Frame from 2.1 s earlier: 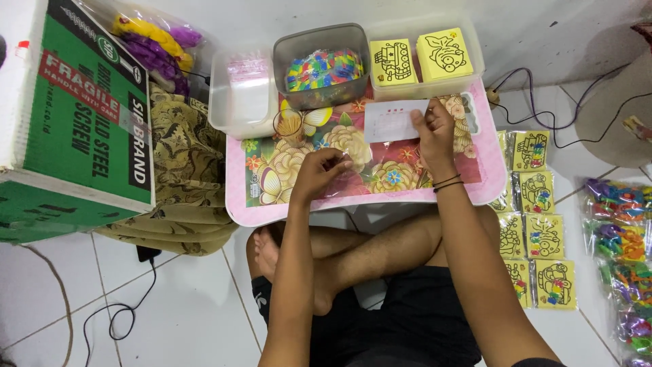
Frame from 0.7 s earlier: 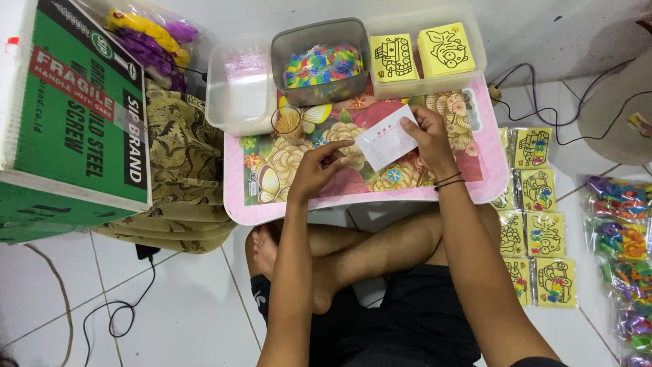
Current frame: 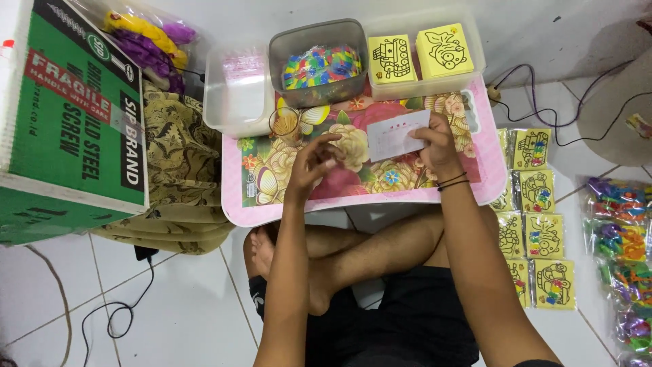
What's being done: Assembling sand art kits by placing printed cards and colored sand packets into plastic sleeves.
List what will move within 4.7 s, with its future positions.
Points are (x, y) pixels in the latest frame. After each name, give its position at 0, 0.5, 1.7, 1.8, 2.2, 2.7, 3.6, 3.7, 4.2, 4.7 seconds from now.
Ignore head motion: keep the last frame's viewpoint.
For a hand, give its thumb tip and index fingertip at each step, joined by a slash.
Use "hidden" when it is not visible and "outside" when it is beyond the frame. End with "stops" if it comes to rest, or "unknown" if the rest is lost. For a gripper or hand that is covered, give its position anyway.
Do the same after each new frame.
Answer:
yellow fish picture card: (398, 136) (392, 128) (386, 125) (379, 126) (368, 132) (365, 131) (360, 130) (359, 132) (349, 140) (349, 136)
clear plastic sleeve: (346, 153) (345, 146) (354, 140) (357, 136) stops
left hand: (334, 164)/(340, 138) (327, 147)/(332, 150) (334, 149)/(335, 130) (338, 149)/(338, 137) (340, 151)/(339, 144) (340, 152)/(334, 139) (337, 149)/(329, 135) (337, 149)/(328, 134) (337, 153)/(329, 136) (328, 145)/(328, 133)
right hand: (411, 136)/(412, 123) (414, 143)/(401, 124) (397, 123)/(403, 113) (397, 124)/(402, 113) (394, 126)/(398, 116) (399, 123)/(397, 114) (391, 135)/(392, 119) (390, 135)/(391, 120) (388, 135)/(384, 129) (399, 125)/(392, 125)

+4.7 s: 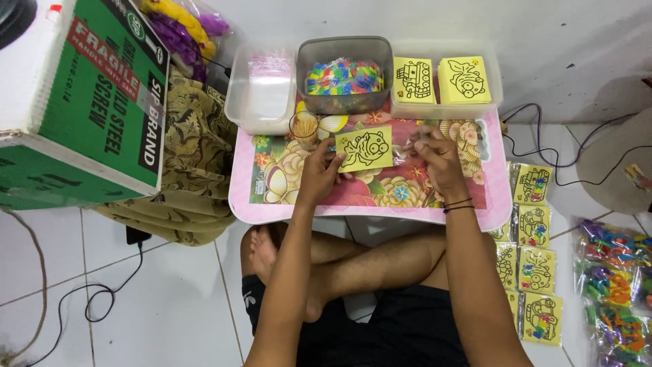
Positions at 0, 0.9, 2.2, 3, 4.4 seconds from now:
right hand: (415, 144)/(408, 143) (416, 142)/(407, 145) (348, 79)/(342, 71) (325, 133)/(321, 131) (457, 107)/(459, 106)

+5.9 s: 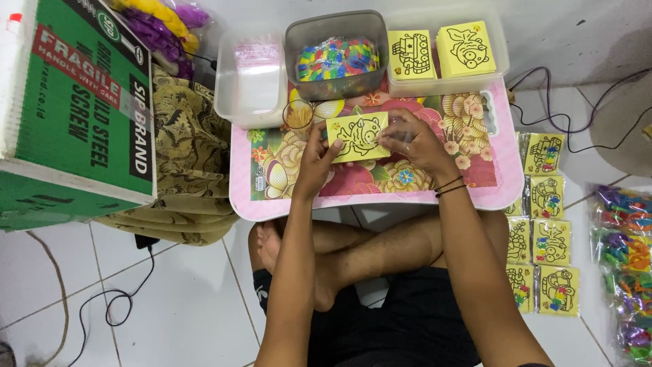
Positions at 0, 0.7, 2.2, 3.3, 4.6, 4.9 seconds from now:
small multicolored sand packets: hidden hidden hidden hidden (434, 91) (439, 126)
right hand: (380, 144)/(380, 136) (375, 143)/(376, 135) (413, 122)/(402, 131) (327, 82)/(320, 70) (437, 87)/(439, 87) (442, 127)/(443, 124)

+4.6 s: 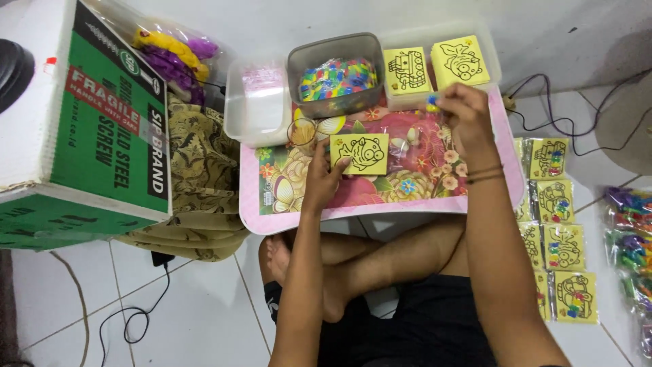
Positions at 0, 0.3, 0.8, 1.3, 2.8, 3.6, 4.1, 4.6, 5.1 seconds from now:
yellow fish picture card: (359, 154) (359, 153) (359, 153) (360, 153) (366, 156) (367, 156) (368, 158) (370, 165) (361, 149)
clear plastic sleeve: (372, 153) (375, 153) (377, 152) (376, 152) (375, 156) (375, 156) (376, 159) (378, 165) (372, 146)
small multicolored sand packets: (433, 103) (440, 136) (418, 150) (417, 150) (364, 153) (361, 151) (357, 150) (358, 158) (352, 144)
left hand: (349, 159)/(338, 138) (350, 159)/(339, 137) (350, 158)/(339, 137) (349, 158)/(338, 137) (354, 161)/(340, 131) (351, 163)/(355, 145) (355, 163)/(345, 136) (354, 158)/(354, 151) (339, 150)/(337, 144)
right hand: (435, 99)/(437, 99) (443, 137)/(444, 133) (418, 146)/(421, 155) (427, 143)/(427, 147) (380, 157)/(386, 150) (378, 154)/(385, 150) (376, 151)/(386, 149) (373, 159)/(384, 158) (433, 134)/(405, 109)

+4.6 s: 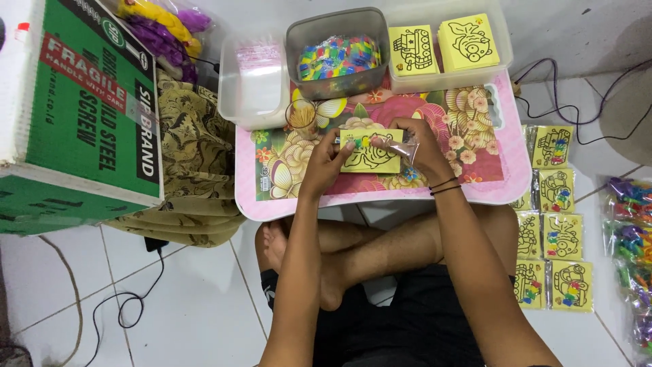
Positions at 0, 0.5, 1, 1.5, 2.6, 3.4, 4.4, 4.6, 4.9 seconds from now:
yellow fish picture card: (371, 151) (361, 134) (386, 138) (378, 150) (379, 148) (375, 151) (372, 154) (371, 155) (377, 158)
clear plastic sleeve: (379, 151) (374, 131) (388, 133) (378, 142) (380, 142) (374, 145) (372, 151) (371, 152) (377, 156)
small multicolored sand packets: (359, 144) (352, 129) (386, 154) (382, 166) (381, 161) (381, 163) (377, 168) (376, 169) (384, 172)
left hand: (354, 143)/(355, 136) (338, 134)/(337, 128) (352, 145)/(357, 144) (355, 145)/(345, 118) (352, 140)/(351, 119) (355, 146)/(347, 121) (354, 145)/(347, 124) (355, 145)/(349, 125) (352, 141)/(353, 133)
right hand: (374, 145)/(386, 144) (439, 119)/(409, 93) (413, 119)/(448, 86) (401, 128)/(412, 96) (399, 125)/(397, 122) (395, 129)/(396, 108) (394, 133)/(391, 118) (390, 135)/(390, 122) (392, 129)/(391, 127)

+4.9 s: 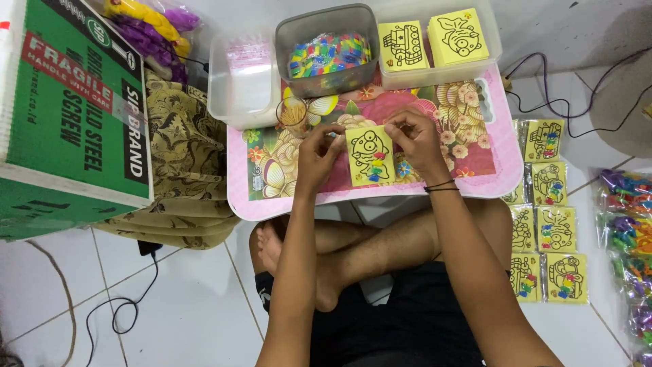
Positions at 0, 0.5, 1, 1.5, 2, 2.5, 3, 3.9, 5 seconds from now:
yellow fish picture card: (370, 155) (370, 159) (370, 154) (368, 150) (371, 144) (370, 144) (389, 134) (566, 156) hidden
clear plastic sleeve: (370, 153) (370, 157) (370, 153) (368, 149) (371, 143) (370, 143) (386, 134) (562, 156) hidden
small multicolored sand packets: (377, 168) (378, 171) (376, 166) (376, 162) (377, 155) (377, 156) (396, 145) hidden hidden
left hand: (344, 138)/(344, 130) (342, 138)/(340, 131) (348, 143)/(349, 133) (343, 138)/(342, 122) (338, 135)/(337, 121) (347, 141)/(341, 129) (347, 138)/(346, 112) (342, 141)/(338, 121) (339, 140)/(339, 130)
right hand: (384, 125)/(383, 123) (385, 127)/(385, 120) (388, 122)/(384, 116) (380, 137)/(379, 111) (386, 130)/(391, 102) (381, 131)/(385, 110) (402, 116)/(398, 104) (576, 164)/(589, 139) (545, 119)/(553, 97)

